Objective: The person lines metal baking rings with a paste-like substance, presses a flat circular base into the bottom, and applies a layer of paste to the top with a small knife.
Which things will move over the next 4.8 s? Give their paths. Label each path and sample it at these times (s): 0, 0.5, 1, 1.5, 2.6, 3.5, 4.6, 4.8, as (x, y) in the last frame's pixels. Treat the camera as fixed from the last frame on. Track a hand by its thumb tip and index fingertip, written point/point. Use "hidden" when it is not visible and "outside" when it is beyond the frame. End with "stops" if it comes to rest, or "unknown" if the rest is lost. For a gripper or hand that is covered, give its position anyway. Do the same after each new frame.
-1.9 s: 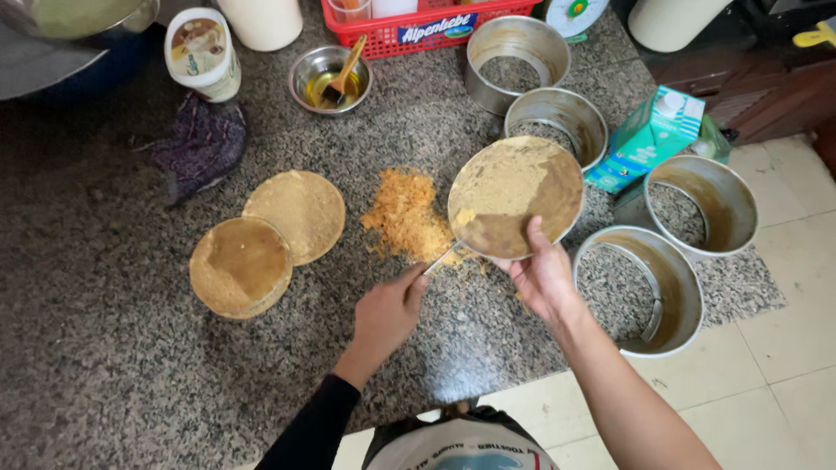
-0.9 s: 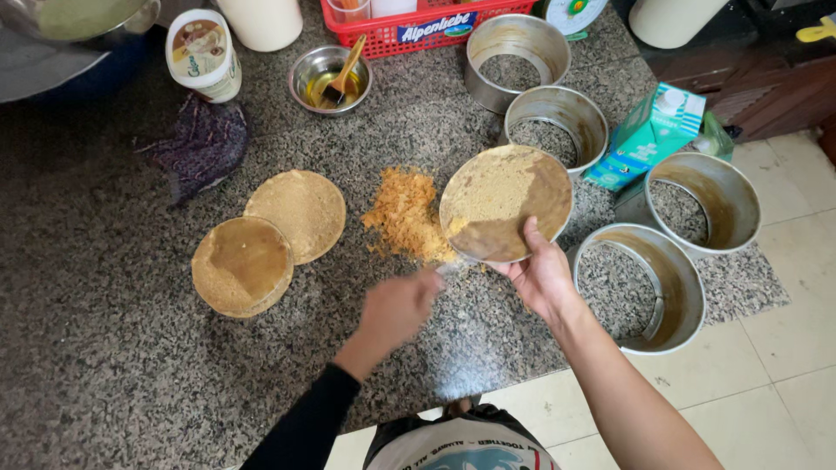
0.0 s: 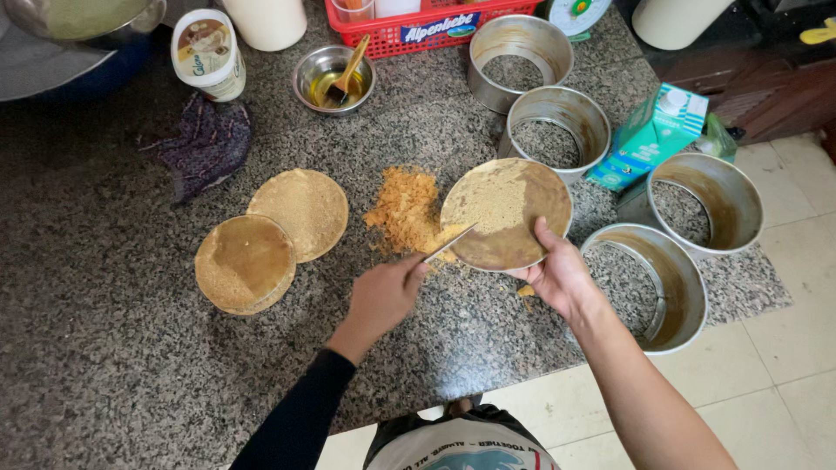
small knife: (440, 249) (440, 249) (454, 257) (467, 275) (446, 263) (443, 253) (455, 280) (455, 282)
left hand: (425, 272)/(426, 268) (424, 265)/(425, 266) (462, 258)/(459, 275) (446, 289)/(448, 273) (436, 280)/(440, 269) (434, 271)/(429, 273) (429, 292)/(432, 280) (423, 293)/(427, 290)
right hand: (543, 221)/(517, 220) (540, 225)/(514, 227) (517, 226)/(494, 223) (536, 218)/(511, 212) (533, 219)/(507, 215) (530, 228)/(500, 227) (556, 224)/(528, 222) (559, 224)/(531, 223)

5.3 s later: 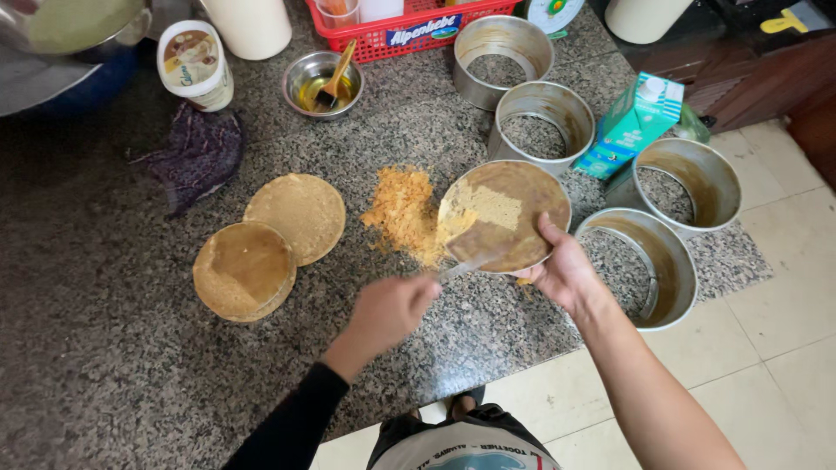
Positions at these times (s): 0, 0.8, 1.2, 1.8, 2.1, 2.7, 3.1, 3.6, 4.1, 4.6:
small knife: (458, 269) (437, 222) (461, 249) (455, 250) (460, 249) (466, 270) (452, 252) (454, 255) (464, 266) (458, 261)
dark brown round pan base: (504, 215) (493, 215) (519, 199) (517, 210) (524, 205) (531, 205) (521, 211) (509, 215) (520, 216) (514, 219)
left hand: (428, 281)/(432, 278) (452, 254)/(455, 269) (449, 266)/(450, 259) (437, 269)/(443, 261) (443, 268)/(446, 265) (438, 283)/(443, 278) (436, 272)/(438, 266) (441, 273)/(444, 270) (433, 283)/(436, 273) (435, 271)/(438, 268)
right hand: (544, 215)/(517, 220) (506, 229)/(486, 226) (543, 213)/(515, 210) (547, 214)/(519, 213) (557, 209)/(525, 209) (566, 208)/(534, 208) (554, 212)/(524, 213) (546, 216)/(516, 219) (553, 214)/(525, 217) (552, 218)/(525, 222)

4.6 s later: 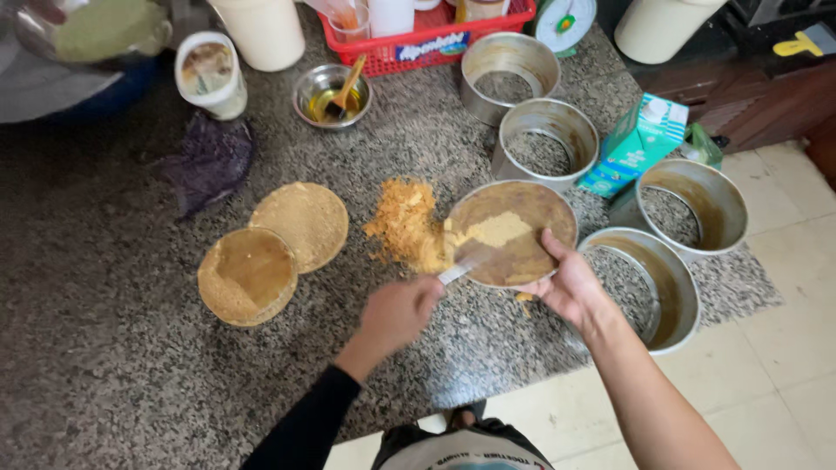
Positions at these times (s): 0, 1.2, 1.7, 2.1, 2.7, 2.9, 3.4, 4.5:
small knife: (455, 272) (454, 273) (467, 283) (436, 264) (469, 279) (452, 271) (446, 262) (432, 262)
left hand: (431, 281)/(435, 278) (442, 289)/(445, 282) (436, 295)/(442, 287) (424, 289)/(430, 283) (438, 296)/(439, 302) (439, 279)/(434, 292) (437, 285)/(433, 290) (426, 291)/(421, 300)
right hand: (548, 231)/(522, 235) (532, 231)/(507, 227) (539, 228)/(510, 227) (539, 227)/(512, 226) (542, 227)/(506, 223) (535, 234)/(499, 230) (529, 243)/(490, 240) (533, 246)/(497, 241)

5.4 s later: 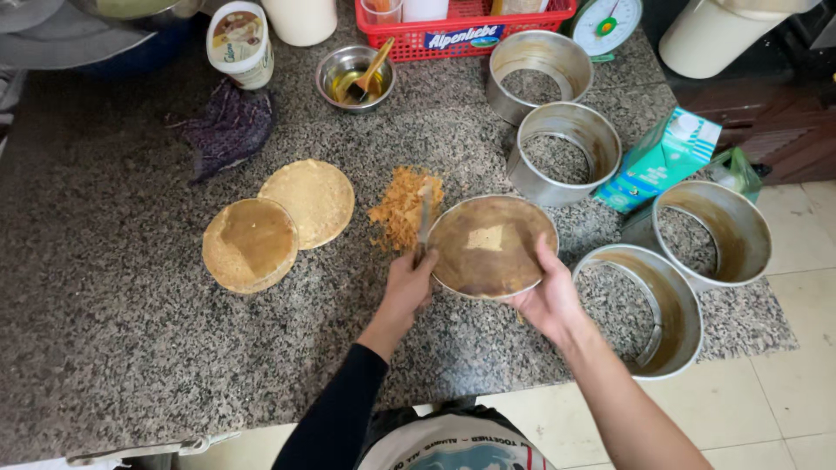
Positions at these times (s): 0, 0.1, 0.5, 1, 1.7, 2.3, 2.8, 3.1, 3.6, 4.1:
small knife: (423, 227) (424, 225) (497, 265) (457, 278) (451, 257) (449, 247) (480, 271) (472, 277) (426, 249) (432, 261)
dark brown round pan base: (492, 245) (494, 227) (511, 225) (495, 237) (482, 245) (487, 245) (489, 239) (492, 234) (488, 245) (499, 256)
left hand: (434, 252)/(437, 265) (442, 254)/(445, 264) (458, 297)/(474, 260) (439, 293)/(456, 266) (436, 287)/(453, 264) (436, 279)/(449, 256) (452, 296)/(464, 278) (444, 295)/(458, 275) (410, 274)/(420, 259) (423, 278)/(432, 267)
right hand: (543, 238)/(507, 234) (526, 242)/(496, 232) (541, 242)/(513, 235) (537, 243)/(509, 241) (522, 253)/(494, 249) (530, 255)/(501, 251) (532, 250)/(501, 248) (542, 241)/(513, 238) (542, 239)/(518, 239) (551, 247)/(527, 249)

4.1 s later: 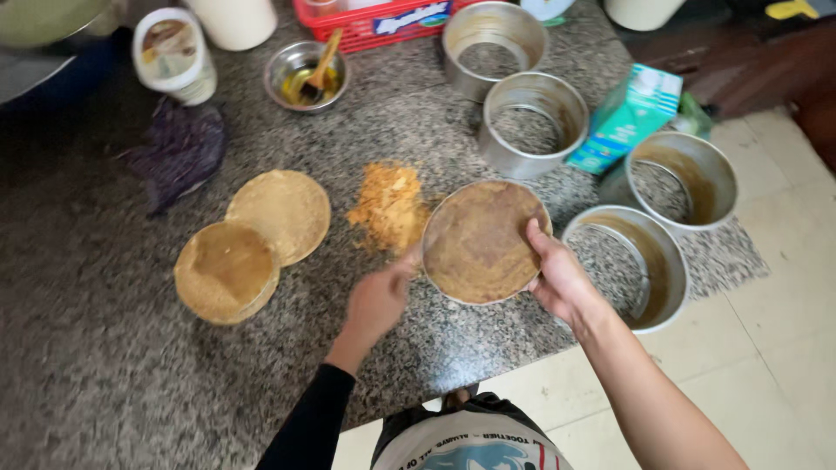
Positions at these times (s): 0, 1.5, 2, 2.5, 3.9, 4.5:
small knife: (415, 256) (556, 237) (566, 235) (554, 236) outside (132, 326)
dark brown round pan base: (486, 242) (609, 269) (614, 268) (601, 270) (84, 341) (84, 341)
metal baking ring: (622, 268) (620, 269) (629, 268) (608, 266) (75, 335) (75, 337)
golden round pan base: (226, 272) hidden hidden hidden (165, 290) (191, 284)
left hand: (409, 274)/(416, 262) (562, 281)/(546, 244) (573, 272)/(558, 235) (557, 275)/(541, 248) outside (145, 357)/(123, 339)
right hand: (532, 223)/(507, 228) (582, 314)/(580, 245) (570, 278)/(556, 247) (567, 288)/(564, 251) (237, 276)/(262, 226) (237, 257)/(259, 229)

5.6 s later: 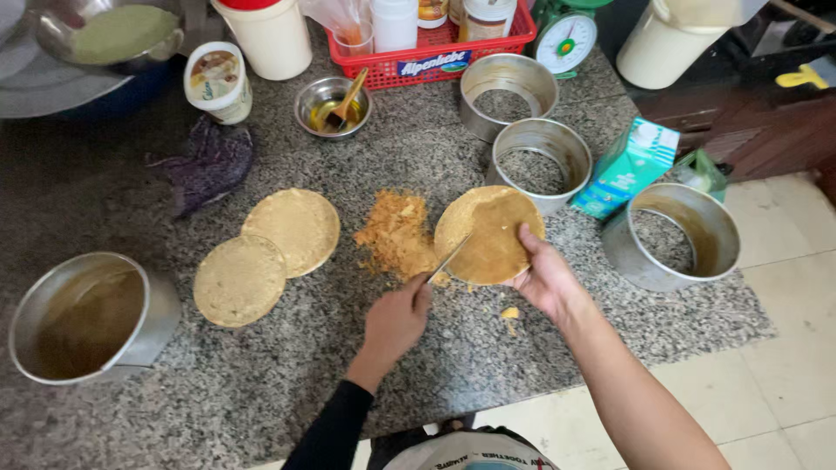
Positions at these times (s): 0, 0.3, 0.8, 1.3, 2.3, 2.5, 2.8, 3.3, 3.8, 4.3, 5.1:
small knife: (443, 262) (405, 242) (429, 265) (428, 262) (446, 283) (423, 265) (429, 261) (406, 243) (437, 257) (433, 267) (444, 275)
golden round pan base: (489, 235) (457, 234) (469, 225) (472, 233) (478, 236) (474, 237) (470, 240) (456, 238) (480, 225) (477, 228) (484, 240)
left hand: (426, 287)/(426, 277) (424, 271)/(425, 285) (412, 286)/(417, 276) (410, 282)/(414, 272) (413, 299)/(423, 292) (409, 280)/(415, 273) (413, 279)/(416, 270) (421, 268)/(426, 281) (422, 274)/(422, 264) (421, 284)/(425, 275) (414, 289)/(420, 283)
right hand: (524, 226)/(497, 228) (471, 244)/(457, 236) (491, 230)/(471, 224) (495, 236)/(475, 233) (505, 232)/(483, 234) (503, 234)/(480, 236) (502, 236)/(478, 238) (479, 244)/(459, 241) (499, 233)/(474, 232) (505, 232)/(480, 232) (514, 235)/(491, 238)

